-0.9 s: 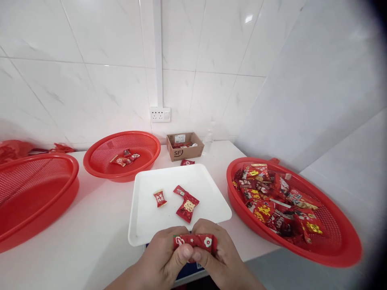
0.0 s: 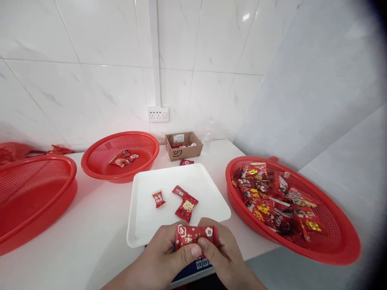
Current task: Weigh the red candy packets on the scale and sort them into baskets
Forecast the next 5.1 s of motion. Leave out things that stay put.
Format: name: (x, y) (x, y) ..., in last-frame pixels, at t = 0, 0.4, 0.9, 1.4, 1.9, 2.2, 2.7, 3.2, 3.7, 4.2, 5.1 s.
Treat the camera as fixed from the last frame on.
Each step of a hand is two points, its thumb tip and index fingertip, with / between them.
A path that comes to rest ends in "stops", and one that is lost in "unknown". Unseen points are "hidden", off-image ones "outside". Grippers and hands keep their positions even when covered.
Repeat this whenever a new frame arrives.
large red flower-print packet: (196, 235) (188, 222) (190, 228) (181, 216) (178, 222) (170, 229) (177, 232) (175, 238) (150, 218) (147, 224) (181, 243)
red packet with cream label: (186, 208) (186, 208) (186, 208) (186, 208) (186, 208) (186, 208) (186, 208) (186, 208) (185, 206) (193, 200) (200, 198)
left hand: (201, 244)/(202, 259) (190, 224)/(192, 236) (196, 234)/(195, 243) (184, 217)/(182, 212) (182, 222)/(185, 222) (180, 223)/(174, 235) (183, 234)/(181, 242) (187, 243)/(173, 248) (158, 216)/(155, 230) (159, 222)/(149, 235) (185, 263)/(179, 251)
right hand: (197, 236)/(202, 250) (196, 226)/(188, 236) (193, 226)/(201, 244) (189, 222)/(182, 214) (186, 226)/(175, 222) (176, 236)/(173, 244) (177, 237)/(179, 249) (177, 246)/(174, 245) (188, 217)/(182, 211) (194, 207)/(191, 206) (177, 257)/(188, 258)

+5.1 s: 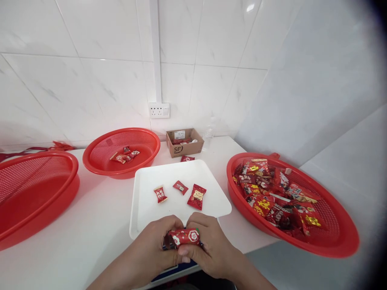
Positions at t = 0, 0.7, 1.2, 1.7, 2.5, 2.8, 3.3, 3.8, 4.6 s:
large red flower-print packet: (183, 237) (184, 228) (182, 230) (183, 217) (185, 204) (182, 200) (179, 202) stops
left hand: (188, 255)/(181, 244) (193, 241)/(183, 250) (200, 245)/(197, 240) unknown
right hand: (180, 249)/(190, 250) (189, 233)/(181, 244) (195, 236)/(188, 243) (245, 205)/(239, 212) (250, 199)/(244, 190) (237, 188)/(234, 180) (232, 186)/(232, 181) (241, 171)/(240, 169) (190, 200)/(188, 179)

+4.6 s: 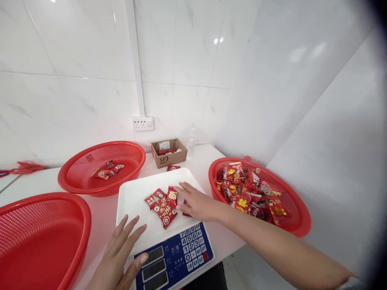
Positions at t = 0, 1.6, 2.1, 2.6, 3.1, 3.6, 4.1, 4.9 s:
large red flower-print packet: (165, 211) (165, 211) (165, 211) (165, 211) (166, 213) (172, 202) (148, 177) (87, 188)
red packet with cream label: (172, 195) (172, 195) (172, 195) (172, 195) (172, 195) (161, 185) (151, 177) (101, 180)
dark red packet with white label: (188, 209) (183, 213) (183, 213) (183, 213) (183, 212) (180, 206) stops
red plastic mesh basket: (35, 246) (35, 246) (35, 246) (55, 215) (72, 189) stops

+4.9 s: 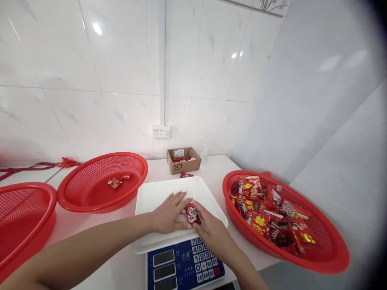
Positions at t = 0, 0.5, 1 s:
left hand: (192, 232)/(193, 201) (198, 222)/(197, 209) (191, 217)/(193, 209)
right hand: (197, 223)/(191, 201) (198, 217)/(200, 199) (197, 219)/(194, 205)

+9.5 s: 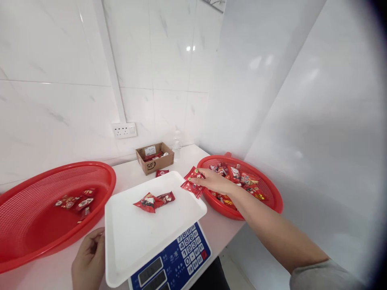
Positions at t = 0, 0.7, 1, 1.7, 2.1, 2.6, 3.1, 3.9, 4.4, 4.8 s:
red packet with yellow and white print: (146, 203) (146, 203) (146, 203) (142, 210) stops
bright red snack packet: (192, 188) (164, 215) (164, 215) (157, 226) (156, 230) (157, 224) stops
red packet with white lettering: (195, 175) (176, 184) hidden hidden hidden (177, 202) (175, 207) stops
left hand: (106, 234)/(105, 231) (106, 233)/(106, 231) (104, 233)/(103, 231) (103, 233)/(104, 232) (100, 238)/(102, 234) (99, 244)/(102, 238) (100, 245)/(104, 237) (103, 242)/(103, 240) (98, 241)/(96, 240) (119, 246)/(115, 239)
right hand: (190, 180)/(191, 181) (172, 188)/(168, 175) (163, 209)/(161, 187) (149, 237)/(144, 208) (148, 224)/(149, 197) (170, 217)/(171, 201) (180, 221)/(176, 202) (201, 229)/(196, 222) (206, 233)/(200, 227) (201, 244)/(194, 235)

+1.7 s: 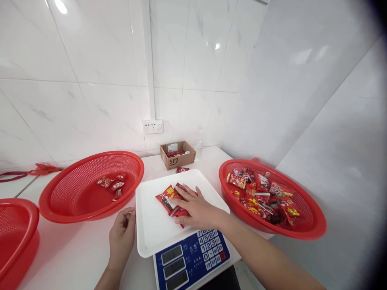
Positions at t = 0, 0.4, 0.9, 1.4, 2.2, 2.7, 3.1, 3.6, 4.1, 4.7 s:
red packet with yellow and white print: (167, 198) (168, 200) (168, 198) (168, 198) (168, 198) (168, 198) (168, 198) (168, 198) (159, 198) hidden
red packet with white lettering: hidden hidden (199, 198) (196, 203) (196, 203) (196, 203) (196, 203) (196, 203) (195, 192) (189, 192)
left hand: (136, 211)/(135, 210) (133, 213)/(133, 212) (134, 218)/(135, 215) (135, 219)/(136, 214) (137, 217)/(135, 216) (133, 216)/(130, 215) (151, 222)/(148, 217) (200, 219)/(204, 205) (197, 195)/(199, 196) (203, 192)/(195, 193)
right hand: (174, 222)/(169, 197) (174, 211)/(174, 188) (193, 210)/(194, 196) (204, 214)/(200, 197) (225, 228)/(219, 220) (229, 233)/(224, 225) (224, 241)/(218, 231) (210, 215)/(200, 208) (204, 204)/(199, 193) (197, 198)/(197, 205)

